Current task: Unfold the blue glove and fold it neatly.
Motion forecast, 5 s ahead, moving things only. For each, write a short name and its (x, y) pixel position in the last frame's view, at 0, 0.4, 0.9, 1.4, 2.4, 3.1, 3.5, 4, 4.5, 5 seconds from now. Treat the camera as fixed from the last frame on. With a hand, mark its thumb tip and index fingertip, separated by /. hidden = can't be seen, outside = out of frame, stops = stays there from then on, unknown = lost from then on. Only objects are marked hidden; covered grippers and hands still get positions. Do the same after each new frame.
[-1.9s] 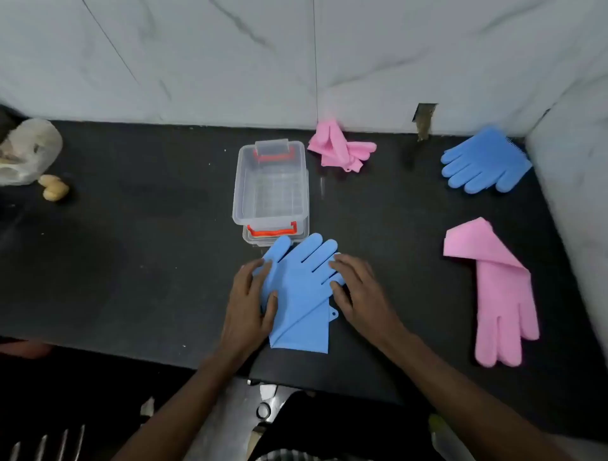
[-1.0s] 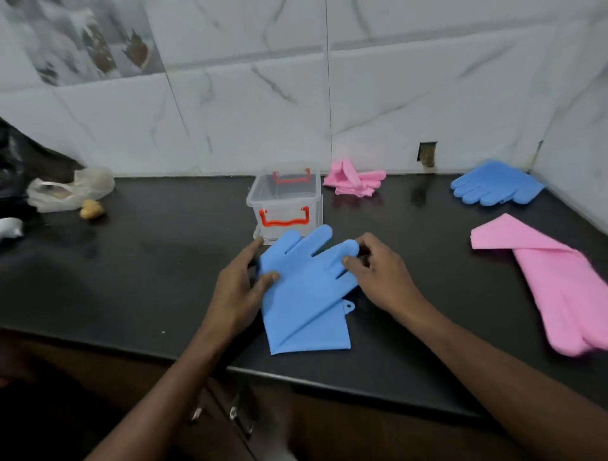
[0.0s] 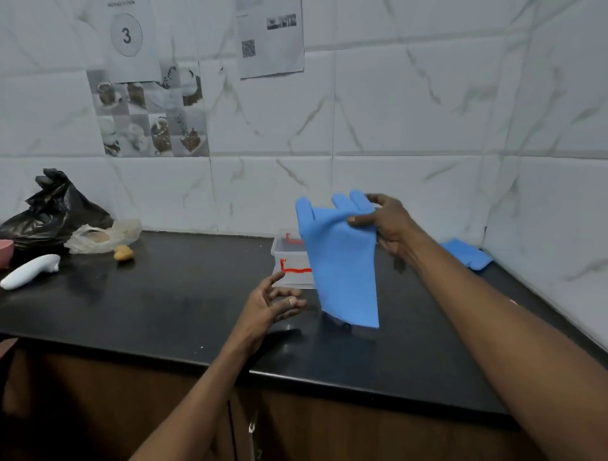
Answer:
blue rubber glove: (342, 259) (374, 243) (388, 252) (400, 254) (354, 328) (354, 327) (361, 325) stops
blue rubber glove: (467, 254) (467, 254) (467, 254) (467, 254) (467, 254) (467, 254) (467, 254) (467, 254) (439, 255) (420, 227)
left hand: (296, 300)/(285, 273) (294, 288)/(298, 278) (386, 255)/(389, 231) (398, 269)/(394, 240) (287, 305)/(280, 299) (286, 306)/(279, 297) (332, 323)/(336, 309) (363, 328)/(374, 320) stops
right hand: (346, 226)/(357, 201) (370, 204)/(383, 181) (390, 212)/(382, 199) (422, 282)/(401, 282) (423, 322)/(438, 317) (425, 321)/(437, 314) (385, 335)/(390, 315) (445, 262)/(452, 253) (446, 250)/(447, 246) (461, 169)/(451, 167)

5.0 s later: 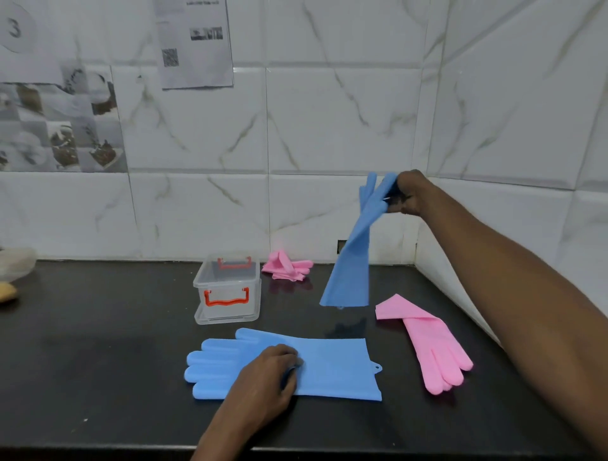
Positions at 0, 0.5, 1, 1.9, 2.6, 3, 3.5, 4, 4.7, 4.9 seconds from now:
blue rubber glove: (355, 249) (346, 242) (351, 250) (326, 315) (281, 316) (265, 389) (281, 385) (292, 389) (285, 386) (285, 386)
left hand: (296, 368)/(305, 356) (362, 315)/(335, 266) (322, 206)/(328, 201) (307, 216)/(312, 219) (226, 284)/(229, 273) (166, 355)/(186, 349) (209, 330)/(199, 335) (213, 335)/(207, 334) (209, 338)/(202, 339) (217, 325)/(211, 314)
right hand: (388, 192)/(379, 189) (374, 186)/(376, 182) (370, 155)/(362, 173) (328, 276)/(324, 266) (359, 287)/(355, 292) (375, 365)/(363, 345) (344, 343)/(356, 343) (361, 355)/(365, 361) (356, 355)/(367, 369) (361, 349)/(377, 365)

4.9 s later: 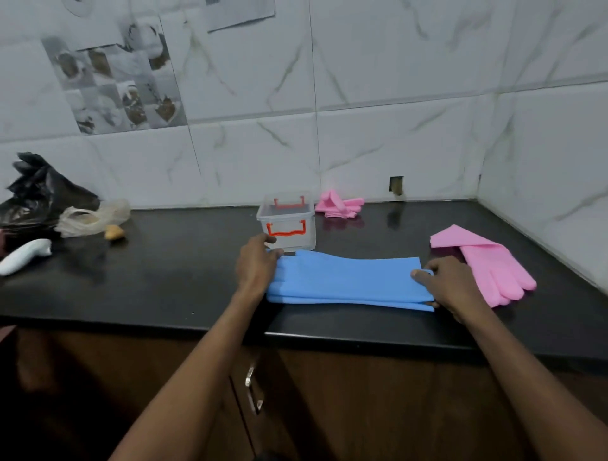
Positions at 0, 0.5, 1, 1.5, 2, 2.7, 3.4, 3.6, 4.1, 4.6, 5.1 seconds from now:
blue rubber glove: (347, 301) (347, 301) (347, 301) (360, 296) (378, 300) (344, 297) (351, 301) (355, 301) (362, 301) (306, 299) (309, 291)
blue rubber glove: (347, 278) (350, 281) (348, 281) (352, 281) (373, 284) (354, 285) (359, 286) (362, 285) (365, 279) (313, 295) (316, 278)
left hand: (280, 250)/(274, 242) (281, 256)/(278, 259) (283, 267)/(276, 266) (287, 266)/(283, 259) (357, 266)/(365, 267) (386, 253)/(375, 264) (359, 250)/(363, 247) (354, 250)/(363, 246) (357, 275)/(355, 271) (340, 214)/(345, 263) (313, 258)/(312, 267)
right hand: (415, 272)/(430, 285) (428, 268)/(429, 277) (405, 274)/(415, 270) (419, 289)/(428, 281) (429, 284)/(456, 278) (385, 292)/(381, 259) (398, 306)/(372, 294) (395, 307)/(371, 296) (371, 282)/(401, 284) (347, 281)/(334, 234) (332, 292)/(325, 258)

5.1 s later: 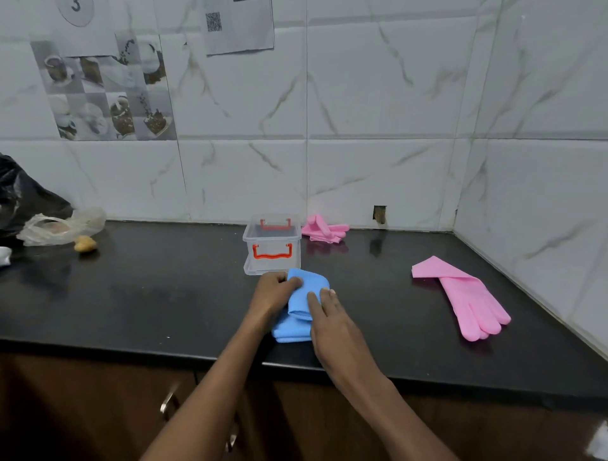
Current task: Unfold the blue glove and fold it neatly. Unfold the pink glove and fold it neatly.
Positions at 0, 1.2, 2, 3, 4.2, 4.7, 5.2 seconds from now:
blue rubber glove: (298, 318) (293, 311) (260, 273) (257, 296) stops
blue rubber glove: (302, 302) (293, 300) (262, 271) (258, 292) stops
pink rubber glove: (467, 296) (467, 296) (467, 296) (453, 291) (419, 192) (405, 220) (386, 250)
left hand: (299, 282)/(298, 291) (278, 286)/(269, 263) (246, 290)/(256, 280) (272, 286)/(270, 302) (289, 302)/(294, 290) (375, 284)/(416, 324) (305, 241)/(336, 224)
right hand: (318, 318)/(313, 282) (285, 292)/(301, 293) (258, 276)/(287, 272) (455, 281)/(443, 276) (432, 130)/(428, 127) (387, 139)/(384, 142) (456, 209)/(454, 207)

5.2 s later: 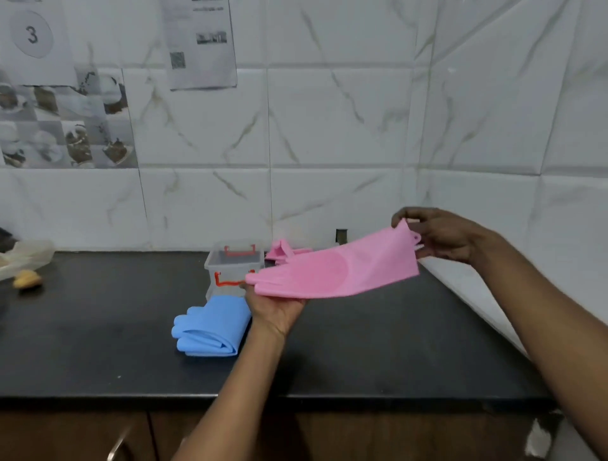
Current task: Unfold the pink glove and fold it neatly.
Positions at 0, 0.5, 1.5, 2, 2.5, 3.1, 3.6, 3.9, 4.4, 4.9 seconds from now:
pink rubber glove: (337, 270) (337, 324) (341, 331) stops
pink rubber glove: (283, 251) (283, 251) (283, 251) (283, 251) (283, 251) (302, 245) (340, 238) (347, 252) (343, 233) (362, 224)
left hand: (264, 265)/(293, 247) (279, 303)/(276, 303) (326, 328)/(321, 304) (323, 305)/(320, 304) (320, 312)/(323, 301) (319, 311)/(322, 303) (315, 261)/(331, 285) (311, 226)/(340, 241) (361, 214)/(354, 213) (349, 275)/(343, 265)
right hand: (397, 230)/(395, 228) (393, 316)/(411, 296) (345, 321)/(355, 303) (344, 292)/(348, 282) (289, 267)/(286, 247) (323, 231)/(322, 232) (351, 193)/(346, 197) (358, 239)/(359, 241) (358, 165)/(377, 168) (368, 169)/(381, 162)

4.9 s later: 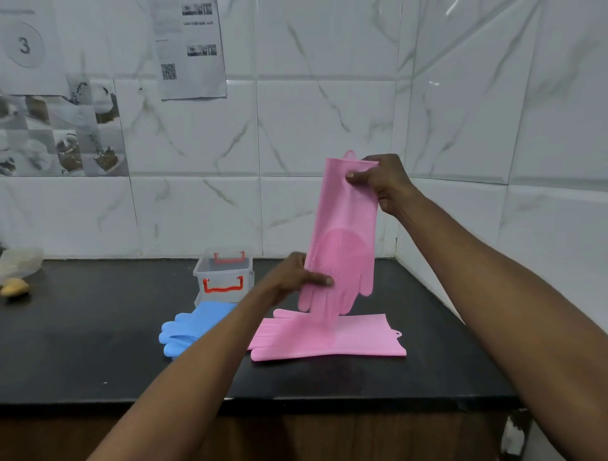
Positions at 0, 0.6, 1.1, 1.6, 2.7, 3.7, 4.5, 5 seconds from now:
pink rubber glove: (343, 236) (330, 240) (365, 268) (330, 272) (324, 330) (329, 330) (321, 331) (327, 326)
left hand: (333, 284)/(328, 274) (289, 280)/(353, 317) (301, 266)/(307, 262) (261, 239)/(271, 244) (253, 310)/(251, 309) (307, 332)/(307, 316) (276, 309)/(270, 300) (258, 298)/(263, 293)
right hand: (350, 183)/(361, 177) (329, 172)/(327, 168) (399, 215)/(396, 211) (407, 245)/(400, 245) (376, 331)/(383, 332) (387, 315)/(392, 332) (385, 323)/(392, 334) (391, 317)/(387, 319)

